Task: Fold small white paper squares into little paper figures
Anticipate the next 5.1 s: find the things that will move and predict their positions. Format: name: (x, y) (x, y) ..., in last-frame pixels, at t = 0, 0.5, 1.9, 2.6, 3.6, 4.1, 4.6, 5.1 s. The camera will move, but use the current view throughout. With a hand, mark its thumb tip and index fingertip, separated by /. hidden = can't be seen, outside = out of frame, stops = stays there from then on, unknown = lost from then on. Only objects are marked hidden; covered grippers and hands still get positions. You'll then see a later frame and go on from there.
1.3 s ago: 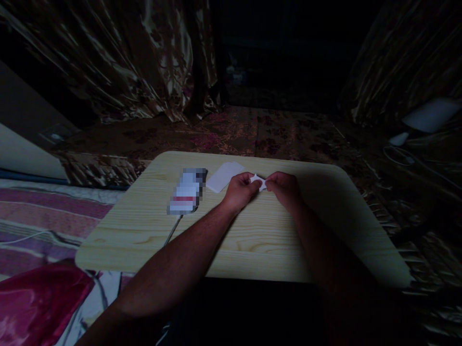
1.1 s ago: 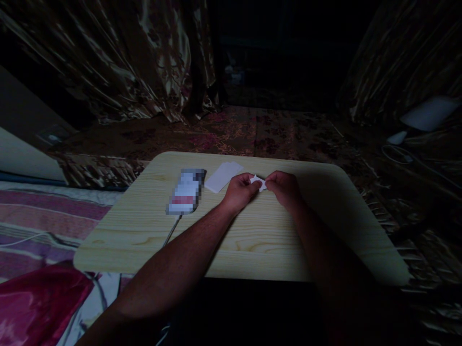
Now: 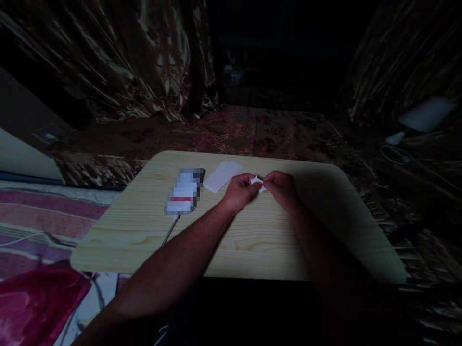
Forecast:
left hand: (265, 184)/(259, 185) (264, 184)/(258, 186) (265, 187)/(258, 189) (264, 186)/(260, 182) (261, 184)/(259, 175) stops

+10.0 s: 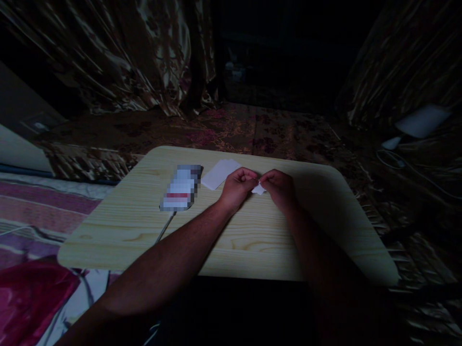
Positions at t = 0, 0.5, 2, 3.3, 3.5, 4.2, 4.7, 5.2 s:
small folded white paper figure: (258, 187) (259, 184) (257, 180) stops
right hand: (262, 182)/(261, 182) (263, 180)/(263, 175) (262, 181)/(265, 172) (263, 181)/(262, 181) stops

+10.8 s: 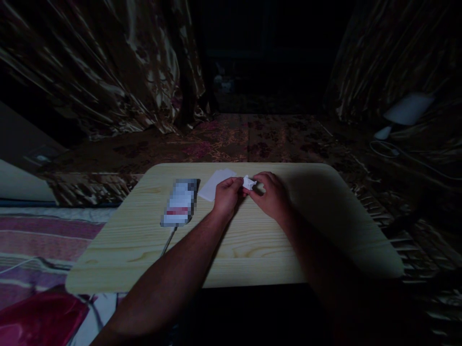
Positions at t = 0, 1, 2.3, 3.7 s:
small folded white paper figure: (249, 183) (265, 172) (281, 165) (280, 166)
left hand: (244, 179)/(245, 183) (245, 176)/(245, 176) (256, 184)/(254, 185) (257, 187)/(257, 188)
right hand: (249, 190)/(252, 180) (267, 180)/(269, 174) (281, 169)/(286, 168) unknown

